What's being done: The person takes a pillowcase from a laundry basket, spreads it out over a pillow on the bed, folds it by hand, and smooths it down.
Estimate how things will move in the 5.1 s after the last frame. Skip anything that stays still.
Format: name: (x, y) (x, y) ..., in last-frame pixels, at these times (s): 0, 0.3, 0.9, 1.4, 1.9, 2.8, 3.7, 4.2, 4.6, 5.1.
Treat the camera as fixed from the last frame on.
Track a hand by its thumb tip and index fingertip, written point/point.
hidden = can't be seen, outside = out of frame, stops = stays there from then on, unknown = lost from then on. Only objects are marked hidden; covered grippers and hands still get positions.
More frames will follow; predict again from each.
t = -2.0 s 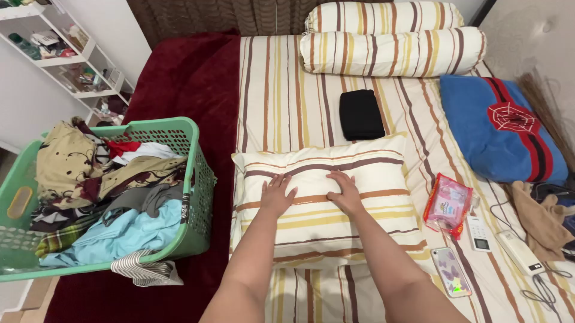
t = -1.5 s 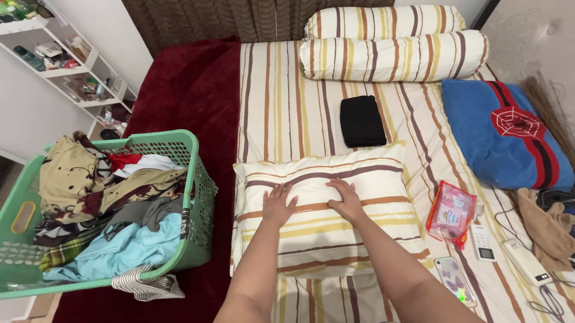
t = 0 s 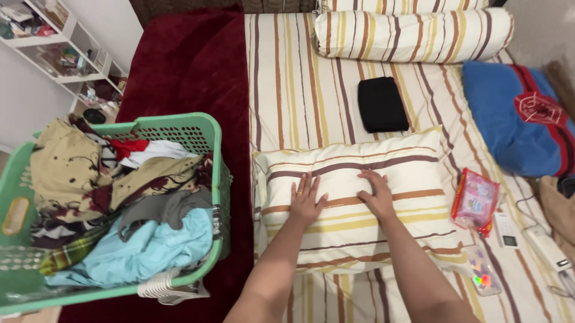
beige and maroon floral pillowcase: (94, 179) (94, 179) (94, 179) (94, 179) (94, 179) (126, 168) (129, 158) (130, 168) (122, 172) (120, 174)
light blue garment: (144, 251) (144, 251) (144, 251) (144, 251) (163, 250) (175, 244) (107, 244) (159, 246) (153, 247) (151, 250)
left hand: (327, 196)/(317, 176) (330, 199)/(320, 178) (279, 241)/(280, 221) (171, 246)/(163, 229) (170, 243)/(165, 230) (139, 235)/(137, 247) (69, 205)/(60, 207) (160, 225)/(151, 220) stops
right hand: (359, 193)/(360, 177) (366, 199)/(368, 182) (383, 235)/(376, 221) (250, 227)/(238, 212) (145, 210)/(121, 181) (193, 186)/(187, 172) (203, 182)/(198, 173) (202, 189)/(205, 183) (198, 192)/(202, 184) (184, 220)/(186, 210)

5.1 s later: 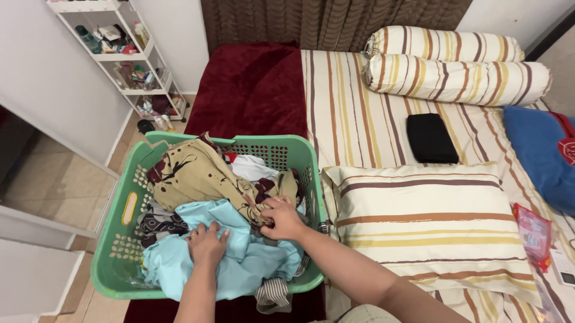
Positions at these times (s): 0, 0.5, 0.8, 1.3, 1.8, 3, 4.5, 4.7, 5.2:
beige and maroon floral pillowcase: (211, 178) (204, 177) (205, 177) (204, 178) (236, 169) (239, 172) (304, 173) (295, 179) (243, 115)
light blue garment: (220, 256) (214, 255) (213, 252) (211, 254) (216, 254) (216, 249) (236, 279) stops
left hand: (228, 232)/(217, 228) (234, 221)/(233, 200) (235, 220)/(233, 198) (234, 217)/(227, 195) (228, 216)/(207, 205) (198, 211)/(174, 207) (113, 186)/(108, 172) (152, 190)/(147, 187) (98, 107)/(123, 90)
right hand: (265, 227)/(267, 218) (262, 225)/(256, 219) (262, 226)/(255, 214) (260, 207)/(259, 200) (303, 144)/(299, 137) (311, 156)/(306, 154) (508, 154)/(504, 139) (443, 164)/(429, 161) (372, 80)/(333, 75)

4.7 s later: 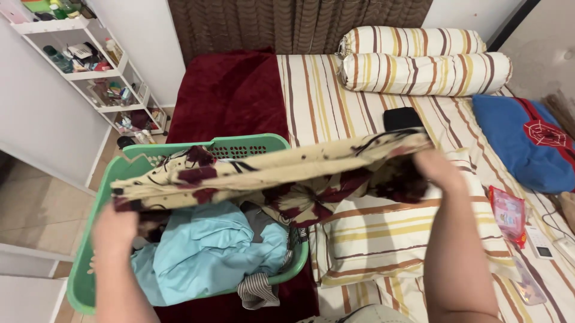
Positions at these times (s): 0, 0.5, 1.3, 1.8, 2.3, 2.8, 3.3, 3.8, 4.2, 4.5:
beige and maroon floral pillowcase: (274, 175) (219, 118) (221, 165) (191, 183) (184, 199) (185, 200) (200, 182) (240, 190) (354, 157) (397, 122)
left hand: (134, 198)/(128, 196) (72, 119)/(96, 101) (107, 198)/(109, 192) (173, 205)/(155, 195) (143, 243)/(111, 235) (113, 251)/(108, 256) (230, 209)/(229, 199) (234, 236)/(207, 214) (230, 188)/(183, 192) (259, 95)/(200, 98)
right hand: (411, 149)/(399, 148) (338, 76)/(303, 75) (313, 140)/(298, 121) (234, 186)/(196, 155) (285, 197)/(284, 191) (280, 164)/(286, 158) (271, 170)/(267, 171) (306, 176)/(297, 164) (385, 127)/(372, 117) (474, 88)/(458, 79)

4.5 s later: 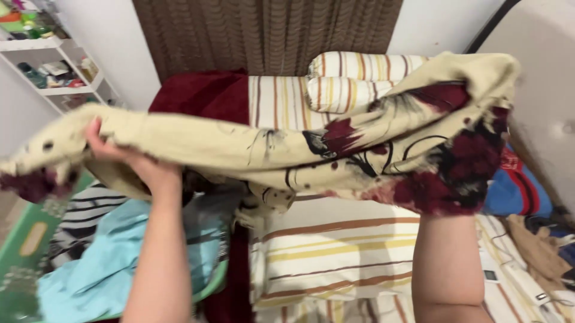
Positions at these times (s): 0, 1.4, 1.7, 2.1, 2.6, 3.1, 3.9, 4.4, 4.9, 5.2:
beige and maroon floral pillowcase: (296, 153) (311, 212) (309, 220) (311, 219) (309, 218) (304, 222) (315, 226) (312, 228) (305, 227) (291, 230)
dark gray underwear: hidden (186, 239) (183, 247) (186, 249) (155, 240) (129, 257) stops
left hand: (157, 124)/(89, 127) (237, 244)/(236, 243) (235, 253)/(234, 252) (237, 256)/(233, 256) (126, 244)/(130, 247) (236, 241)/(229, 232) (252, 227)/(256, 226) (307, 252)/(311, 257) (287, 251)/(293, 246) (250, 258)/(259, 252)
right hand: (370, 120)/(359, 111) (326, 222)/(327, 221) (243, 261)/(241, 250) (250, 248)/(253, 245) (264, 237)/(265, 234) (309, 238)/(311, 227) (391, 271)/(384, 245) (349, 285)/(340, 273) (347, 277)/(337, 247) (328, 263)/(320, 239)

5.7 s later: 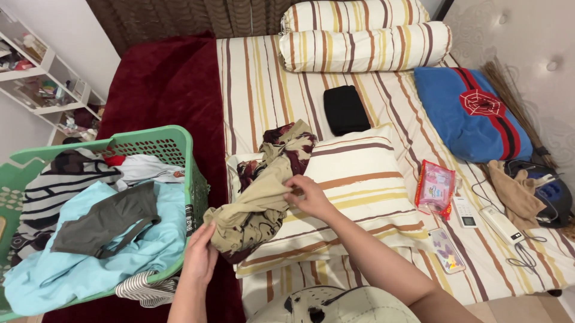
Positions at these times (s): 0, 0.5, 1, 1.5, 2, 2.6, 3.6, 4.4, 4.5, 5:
beige and maroon floral pillowcase: (265, 193) (270, 198) (270, 191) (269, 193) (263, 192) (276, 164) (384, 165) (466, 88) (427, 64) (312, 151)
left hand: (212, 223)/(222, 215) (207, 220)/(204, 216) (226, 201)/(238, 195) (209, 205)/(222, 201) (176, 221)/(184, 200) (209, 175)/(210, 166) (318, 233)/(300, 222) (372, 195)/(370, 186) (353, 184)/(351, 179) (247, 223)/(248, 223)
right hand: (285, 196)/(287, 187) (287, 211)/(300, 166) (287, 207)/(289, 174) (319, 181)/(311, 162) (320, 176)/(319, 174) (339, 138)/(336, 146) (498, 141)/(481, 126) outside outside (286, 126)/(280, 119)

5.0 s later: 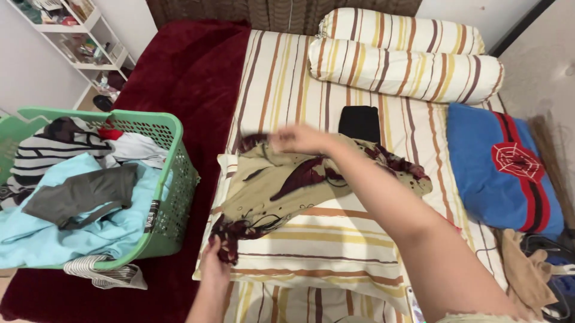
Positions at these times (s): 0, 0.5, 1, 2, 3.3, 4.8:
beige and maroon floral pillowcase: (301, 179) (312, 183) (330, 167) (267, 166) (327, 134) (302, 197)
left hand: (217, 235)/(220, 235) (265, 237)/(265, 235) (262, 157)/(270, 157) (181, 154)/(190, 153) (142, 171)/(163, 146) (248, 227)/(252, 210)
right hand: (275, 149)/(273, 139) (320, 235)/(326, 228) (313, 178)/(329, 165) (344, 169)/(357, 154) (529, 137)/(516, 116) (356, 216)/(354, 205)

